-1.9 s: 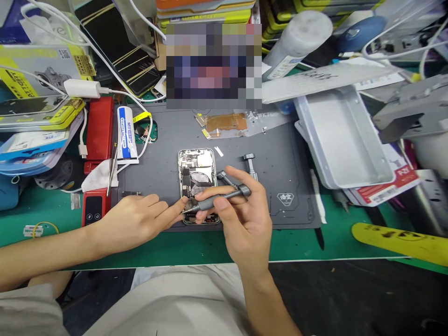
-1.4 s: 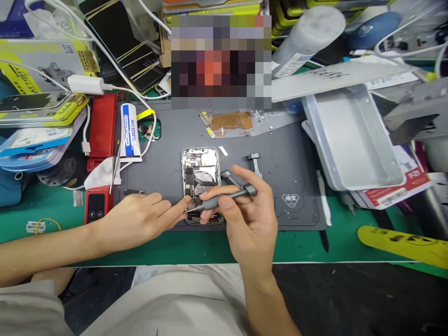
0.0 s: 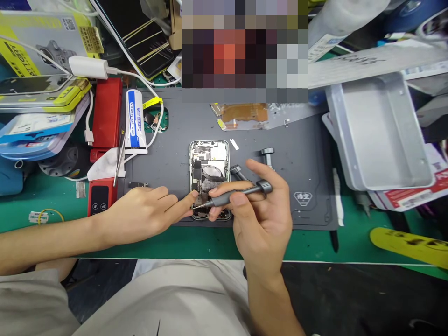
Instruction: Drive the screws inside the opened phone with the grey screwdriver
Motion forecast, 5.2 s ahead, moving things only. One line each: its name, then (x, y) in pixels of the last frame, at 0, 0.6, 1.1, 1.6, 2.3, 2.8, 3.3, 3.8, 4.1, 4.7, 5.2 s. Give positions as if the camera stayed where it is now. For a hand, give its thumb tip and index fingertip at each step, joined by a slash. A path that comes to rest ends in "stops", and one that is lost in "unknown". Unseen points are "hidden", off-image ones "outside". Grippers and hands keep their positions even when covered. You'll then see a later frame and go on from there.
grey precision screwdriver: (233, 196) (237, 195) (247, 208) (235, 202) (224, 199) (224, 194) (225, 195) (227, 197) stops
left hand: (184, 211)/(194, 194) (183, 211)/(194, 194) (185, 211)/(194, 193) (184, 211)/(193, 193) (177, 207)/(192, 192) (180, 208)/(193, 192) (180, 205)/(193, 193) (175, 205)/(193, 193) (182, 209)/(194, 192) (178, 208)/(193, 192) (181, 213)/(196, 197)
right hand: (234, 192)/(246, 165) (244, 190)/(255, 162) (227, 208)/(275, 200) (217, 202)/(264, 186) (231, 204)/(240, 182) (230, 205)/(237, 180) (232, 204)/(249, 182) (232, 205)/(246, 182) (232, 209)/(244, 187) (230, 207)/(249, 186) (226, 204)/(255, 181)

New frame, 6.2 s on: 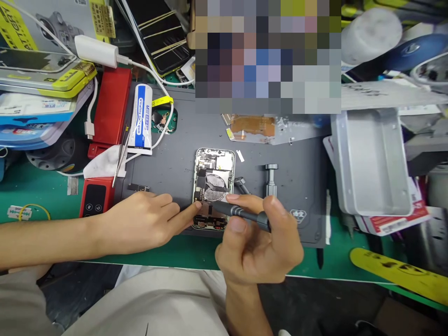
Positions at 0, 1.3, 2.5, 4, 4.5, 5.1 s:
grey precision screwdriver: (239, 212) (237, 215) (240, 214) (240, 214) (265, 224) (239, 220)
left hand: (186, 219)/(196, 204) (186, 219)/(198, 202) (191, 231)/(169, 233) (195, 234)/(173, 235) (193, 237)/(194, 240) (190, 231)/(189, 239)
right hand: (232, 216)/(276, 204) (245, 221)/(268, 204) (232, 216)/(274, 205) (223, 215)/(269, 207) (242, 220)/(322, 202) (226, 222)/(278, 193)

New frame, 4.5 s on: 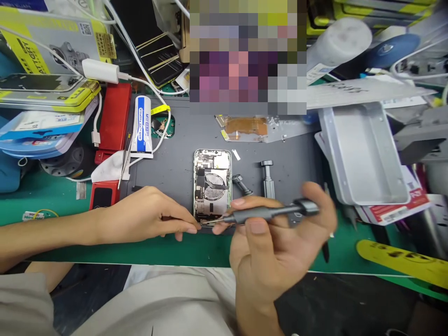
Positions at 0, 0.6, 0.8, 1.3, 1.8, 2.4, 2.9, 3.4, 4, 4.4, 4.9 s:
grey precision screwdriver: (259, 214) (236, 213) stops
left hand: (196, 232)/(198, 236) (192, 228)/(192, 236) (191, 228)/(198, 233) (191, 229)/(200, 234) (192, 228)/(198, 236) (183, 225)/(192, 236) (190, 229)/(190, 234) (193, 229)/(195, 233) (191, 227)/(197, 233) (190, 225)/(198, 235) (193, 230)/(194, 236)
right hand: (239, 213)/(305, 189) (225, 216)/(269, 185) (229, 216)/(272, 186) (230, 217)/(271, 186) (227, 217)/(267, 186) (229, 217)/(266, 184) (233, 213)/(267, 183) (235, 212)/(266, 181) stops

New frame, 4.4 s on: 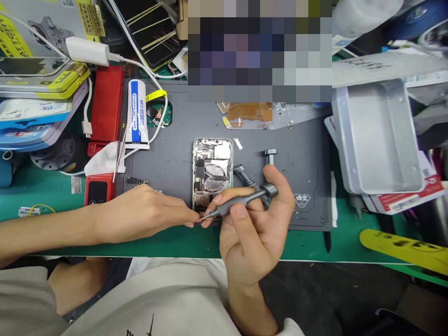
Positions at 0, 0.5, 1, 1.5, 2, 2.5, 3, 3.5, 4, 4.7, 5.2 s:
grey precision screwdriver: (237, 203) (236, 203) (236, 204) (237, 204) (237, 203) (236, 205) (236, 204) (234, 205) (232, 206) (255, 202) (247, 204)
left hand: (187, 218)/(196, 228) (190, 223)/(192, 229) (189, 224)/(193, 232) (191, 230)/(194, 234) (194, 230)/(192, 233) (195, 232)/(199, 234) (193, 228)/(193, 234) (196, 238)/(195, 230) (197, 246)/(193, 231) (190, 237)/(186, 231) (187, 240)/(177, 236)
right hand: (236, 203)/(268, 169) (234, 204)/(266, 168) (235, 204)/(266, 169) (236, 204)/(262, 169) (235, 205)/(262, 169) (238, 204)/(265, 167) (236, 203)/(262, 168) (237, 203)/(261, 168) (233, 204)/(259, 167) (249, 205)/(298, 169) unknown

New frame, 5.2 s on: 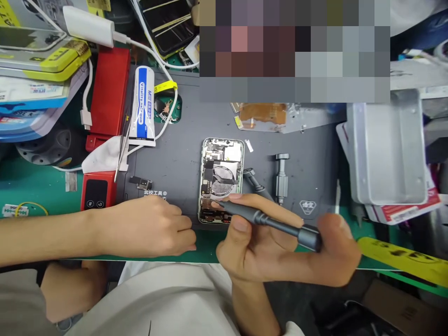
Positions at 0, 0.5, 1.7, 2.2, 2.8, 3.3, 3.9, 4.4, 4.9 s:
grey precision screwdriver: (264, 212) (255, 212) (242, 212) (244, 212) (244, 210) (245, 218) (243, 210) (247, 212) (243, 211)

